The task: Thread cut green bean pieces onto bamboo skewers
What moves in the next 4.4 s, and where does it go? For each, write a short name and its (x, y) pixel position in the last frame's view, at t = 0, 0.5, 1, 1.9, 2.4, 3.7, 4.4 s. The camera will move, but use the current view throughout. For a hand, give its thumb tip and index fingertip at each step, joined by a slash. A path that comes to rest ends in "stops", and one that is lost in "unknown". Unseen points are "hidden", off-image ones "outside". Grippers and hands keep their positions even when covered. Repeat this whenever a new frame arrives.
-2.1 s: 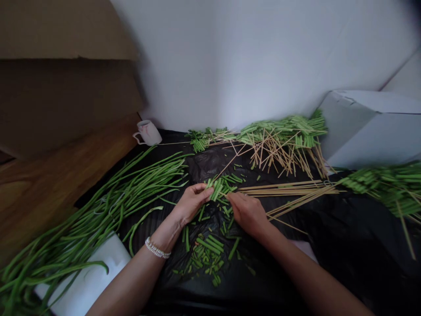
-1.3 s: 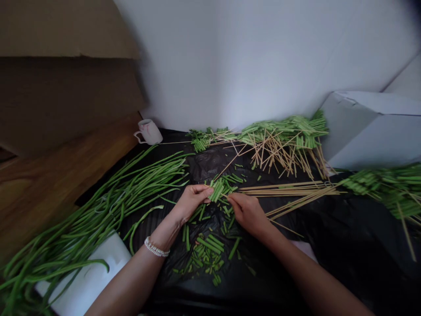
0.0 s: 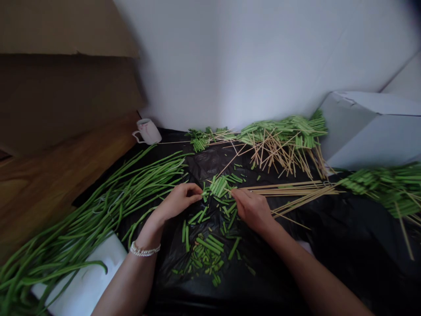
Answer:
cut green bean piece: (203, 193) (201, 183) (203, 184) stops
left hand: (204, 198)/(204, 197) (202, 182)/(205, 179) (204, 184)/(205, 182) (208, 186)/(208, 188) (209, 187)/(209, 188) (212, 192)/(210, 193) (214, 196)/(211, 190)
right hand: (236, 197)/(230, 195) (234, 199)/(228, 198) (234, 200)/(229, 200) (231, 200)/(226, 201) (230, 200)/(228, 207) (233, 200)/(227, 199) (233, 200)/(227, 198)

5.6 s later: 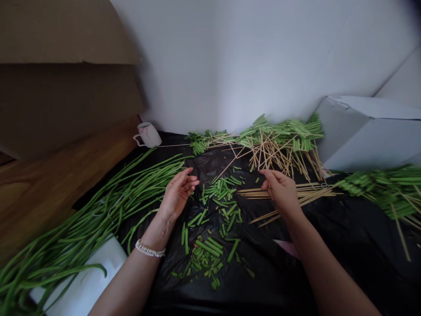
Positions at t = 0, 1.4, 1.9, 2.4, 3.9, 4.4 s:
left hand: (187, 173)/(191, 170) (199, 181)/(202, 180) (210, 193)/(213, 189) (211, 195)/(214, 191) (257, 283)/(269, 237) (219, 251)/(232, 216)
right hand: (266, 170)/(260, 171) (252, 189)/(250, 191) (256, 195)/(253, 197) (248, 195)/(242, 196) (255, 189)/(243, 176) (254, 190)/(243, 177)

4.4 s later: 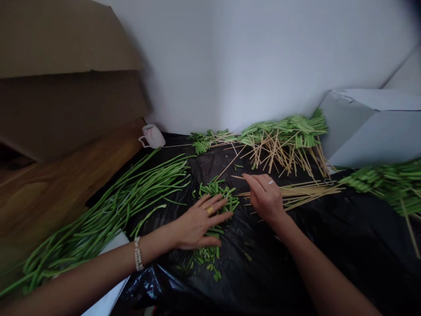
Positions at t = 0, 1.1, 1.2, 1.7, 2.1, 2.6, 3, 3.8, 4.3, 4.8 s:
bamboo skewer: (283, 189) (279, 192) (279, 192) (279, 192) (280, 193) (278, 192) (275, 198) (276, 207) stops
cut green bean piece: hidden hidden hidden hidden hidden hidden (218, 196) (215, 183) stops
left hand: (221, 245)/(233, 212) (185, 236)/(190, 234) (188, 235)/(191, 234) (210, 221)/(209, 222) (220, 192)/(222, 189) (222, 197)/(223, 194) (221, 197)/(221, 197) (215, 187)/(219, 182) stops
right hand: (254, 186)/(243, 174) (249, 190)/(238, 180) (249, 191)/(237, 180) (248, 190)/(237, 179) (241, 198)/(229, 190) (241, 191)/(233, 184) (240, 194)/(230, 185) stops

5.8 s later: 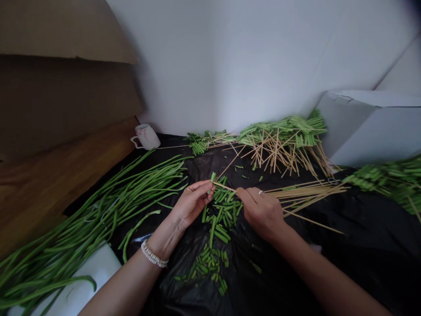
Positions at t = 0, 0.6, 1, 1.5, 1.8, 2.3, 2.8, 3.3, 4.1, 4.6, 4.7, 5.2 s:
cut green bean piece: (212, 182) (214, 185) (227, 195) (234, 189) (233, 189) (232, 190) (231, 190) (232, 190) (230, 194) stops
left hand: (213, 185)/(213, 183) (215, 188)/(215, 186) (226, 199)/(225, 197) (213, 186)/(213, 186) (217, 197)/(217, 195) (212, 189)/(213, 189) (209, 183)/(211, 180) (210, 183)/(212, 180) (212, 185)/(213, 183) (214, 188)/(214, 188) stops
right hand: (244, 196)/(237, 191) (243, 199)/(236, 196) (235, 202)/(231, 199) (246, 193)/(240, 188) (244, 195)/(238, 190) (242, 196)/(237, 191) (242, 196)/(236, 191) (242, 196)/(236, 191) (243, 198)/(237, 198) (245, 200)/(237, 199) stops

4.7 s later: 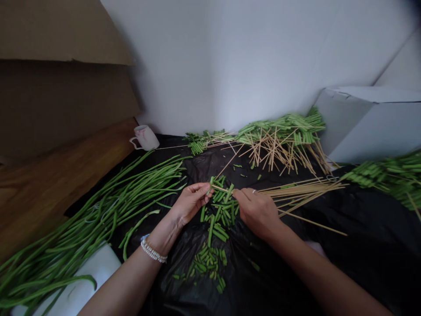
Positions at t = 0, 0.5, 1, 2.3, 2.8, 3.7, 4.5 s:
cut green bean piece: (211, 185) (212, 185) (212, 186) (225, 189) stops
left hand: (212, 187)/(212, 188) (213, 188)/(213, 189) (214, 189)/(214, 190) (217, 189)/(220, 189) (204, 190)/(211, 187) (208, 194)/(213, 190) (209, 183)/(209, 180)

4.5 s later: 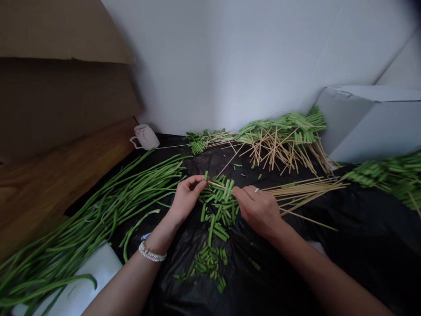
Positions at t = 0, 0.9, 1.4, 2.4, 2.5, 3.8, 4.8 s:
cut green bean piece: (206, 178) (209, 180) (209, 180) (212, 182) (213, 183) (224, 188) (223, 188)
left hand: (209, 182)/(209, 179) (210, 184)/(214, 179) (210, 184)/(214, 179) (213, 187)/(212, 184) (213, 188)/(213, 186) (208, 197)/(208, 197) (208, 184)/(208, 180)

